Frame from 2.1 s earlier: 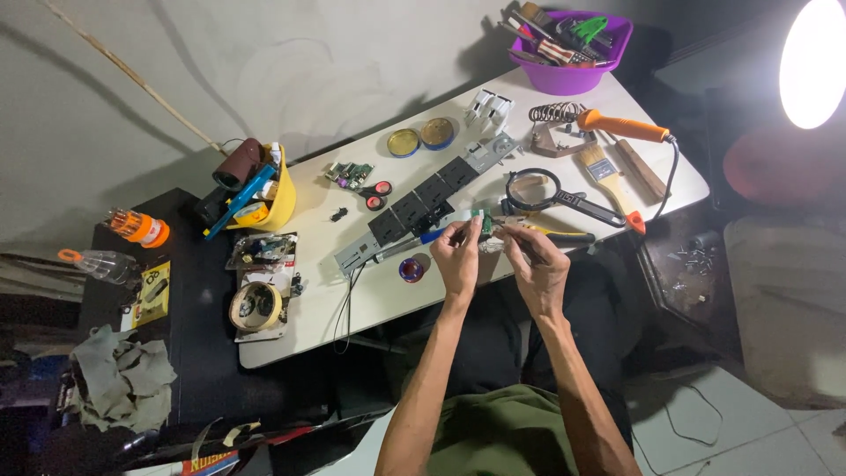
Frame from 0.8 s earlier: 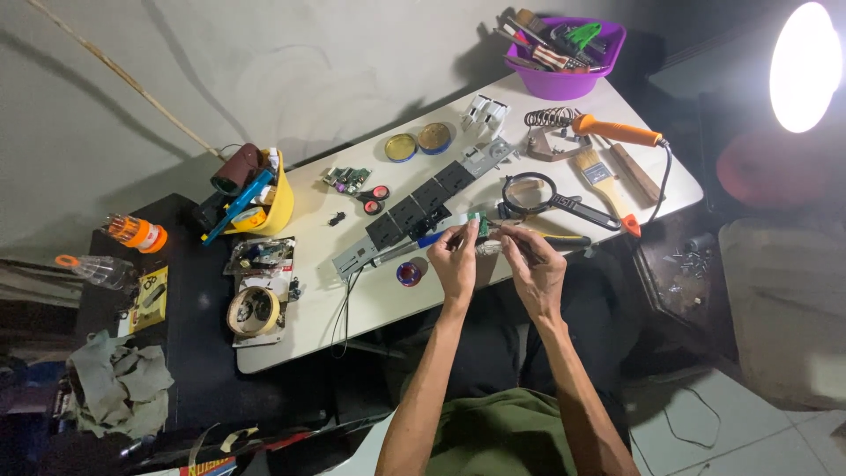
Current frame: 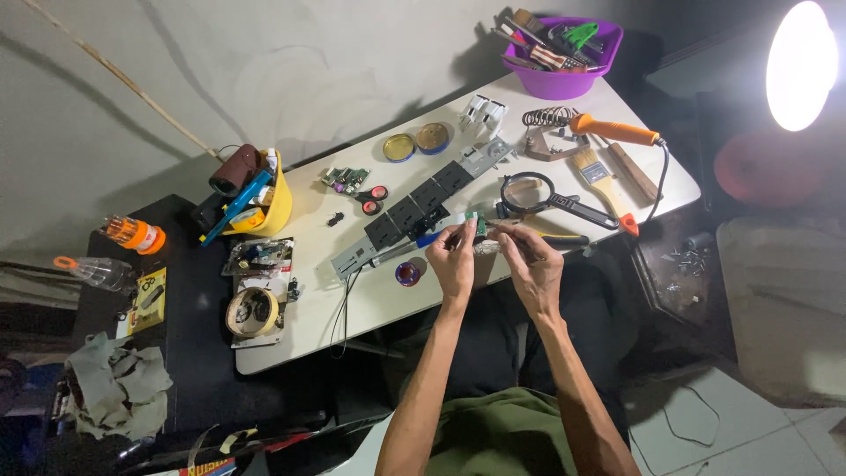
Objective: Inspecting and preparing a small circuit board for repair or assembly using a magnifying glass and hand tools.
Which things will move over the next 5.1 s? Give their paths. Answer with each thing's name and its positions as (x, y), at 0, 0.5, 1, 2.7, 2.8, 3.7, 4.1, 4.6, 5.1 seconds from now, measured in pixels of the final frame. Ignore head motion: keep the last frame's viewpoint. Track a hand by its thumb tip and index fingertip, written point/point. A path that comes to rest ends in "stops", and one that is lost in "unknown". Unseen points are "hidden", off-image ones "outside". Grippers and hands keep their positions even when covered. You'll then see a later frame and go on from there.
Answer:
thin metal pick tool: (502, 229) (502, 229) (502, 229) hidden hidden hidden (542, 313) (564, 305) hidden
left hand: (475, 220)/(475, 229) (475, 218)/(477, 229) (476, 220)/(477, 230) (459, 378)/(471, 369) (458, 418)/(469, 422) outside (411, 277)/(405, 255) (431, 235)/(411, 182) (415, 226)/(407, 181)

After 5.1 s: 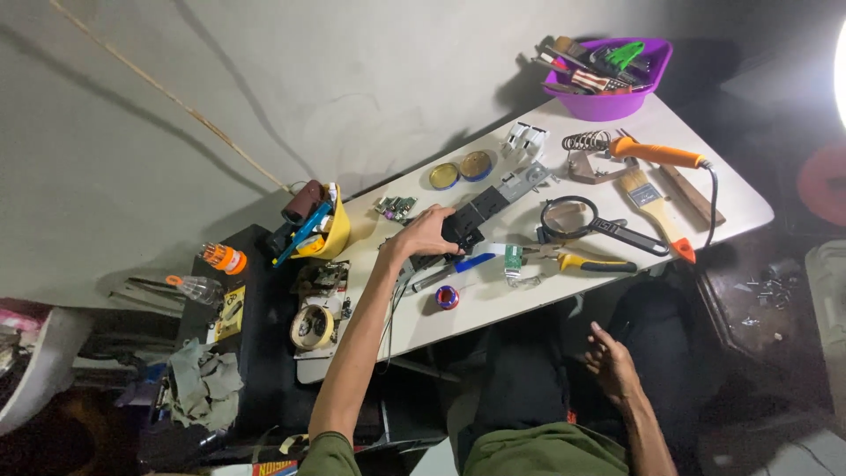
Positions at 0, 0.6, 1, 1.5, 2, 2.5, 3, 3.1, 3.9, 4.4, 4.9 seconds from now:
small green circuit board with ribbon cable: (513, 257) (513, 257) (513, 257) (513, 257) hidden hidden hidden hidden (511, 231) (499, 192) (492, 191)
long metal and black plastic assembly: (465, 222) (455, 214) (452, 217) (446, 208) (442, 217) (448, 225) (444, 222) (444, 223) (438, 223) (435, 224) (448, 230)
left hand: (458, 252)/(452, 209) (448, 235)/(446, 195) (447, 234)/(445, 199) (438, 225)/(446, 199) (428, 229)/(430, 212) (439, 232)/(437, 211) (432, 202)/(441, 211) (434, 206)/(444, 211) (422, 206)/(437, 213) (421, 194)/(424, 203) (440, 195)/(454, 191)
right hand: (592, 325)/(596, 343) (590, 318)/(595, 332) (569, 340)/(571, 372) (503, 287)/(509, 276) (504, 266)/(505, 248) (509, 260)/(510, 250) (506, 265)/(511, 243) (517, 264)/(512, 241) (509, 241)/(512, 229) (493, 204)/(504, 179) (487, 203)/(497, 173)

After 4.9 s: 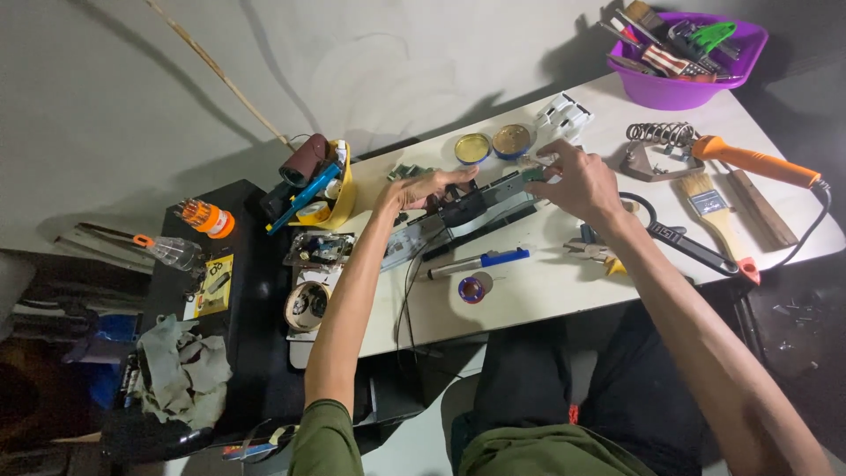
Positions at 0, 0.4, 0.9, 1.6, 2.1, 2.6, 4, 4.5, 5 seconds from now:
small green circuit board with ribbon cable: (534, 176) (531, 175) (524, 176) (516, 178) stops
larger green circuit board: (408, 173) (408, 173) (408, 173) (408, 173) (408, 173) (408, 173) (412, 182) (414, 179) (432, 153)
thin metal pick tool: hidden hidden hidden (602, 303) (655, 315) (661, 326) (659, 317) (646, 319) (643, 328)
left hand: (469, 172)/(478, 167) (482, 164)/(479, 170) (488, 169)/(476, 169) (431, 157)/(506, 167) (573, 235)/(595, 206) (607, 261)/(605, 211) (415, 179)/(402, 163) (430, 188)/(404, 163) (460, 174)/(419, 130)
right hand: (528, 189)/(542, 155) (524, 189)/(543, 152) (530, 190)/(562, 142) (585, 314)/(580, 297) (637, 324)/(622, 313) (643, 327)/(626, 317) (635, 330)/(621, 325) (623, 333)/(609, 323) (614, 337)/(608, 339)

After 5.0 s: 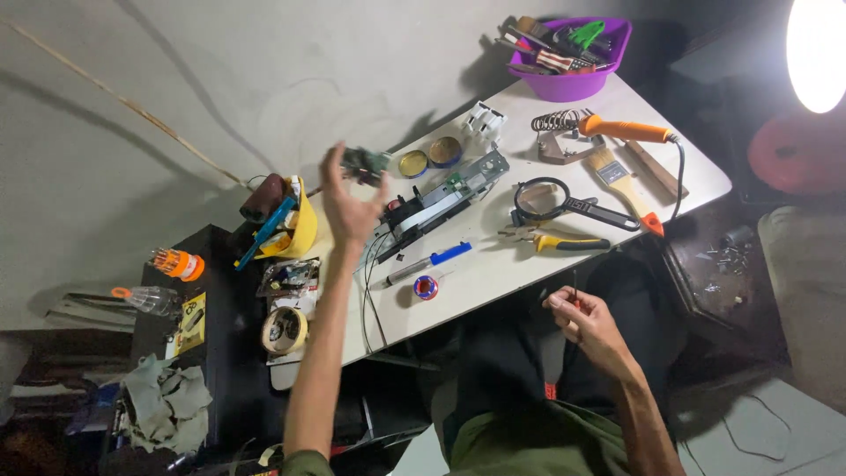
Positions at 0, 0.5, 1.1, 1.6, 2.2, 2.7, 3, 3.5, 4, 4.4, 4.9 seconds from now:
larger green circuit board: (365, 164) (537, 263) (534, 245) (523, 229) (512, 229) (505, 231) (503, 231) (499, 231) (501, 230) stops
thin metal pick tool: (575, 284) (591, 272) (593, 249) (617, 282) (618, 243) (613, 139) (611, 128) (607, 113) (604, 100) (599, 99) (611, 109)
left hand: (390, 177)/(345, 144) (549, 285)/(538, 228) (537, 255)/(527, 256) (530, 236)/(522, 236) (516, 240)/(504, 234) (511, 243)/(497, 238) (506, 241)/(494, 234) (501, 240)/(490, 234) (502, 242)/(491, 233) (501, 240)/(490, 235) (504, 234)/(492, 232)
right hand: (552, 298)/(548, 300) (560, 269)/(555, 259) (561, 247)/(558, 239) (638, 261)/(591, 257) (612, 255)/(595, 248) (598, 181)/(597, 166) (580, 160)/(592, 135) (581, 141)/(590, 129) (588, 139)/(605, 127) (581, 137)/(595, 119) (589, 178)/(596, 166)

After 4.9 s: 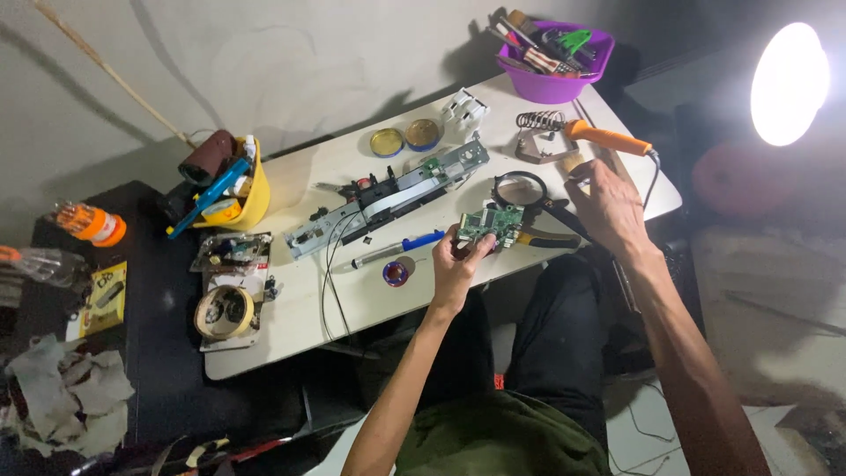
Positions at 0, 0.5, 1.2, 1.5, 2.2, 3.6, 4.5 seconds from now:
left hand: (495, 234)/(481, 230) (498, 225)/(484, 220) (503, 232)/(493, 223) stops
right hand: (570, 188)/(578, 177) (609, 212)/(603, 198) (618, 262)/(620, 244) (619, 265)/(623, 250) (608, 265)/(613, 251) (602, 265)/(612, 258) (598, 265)/(607, 256)

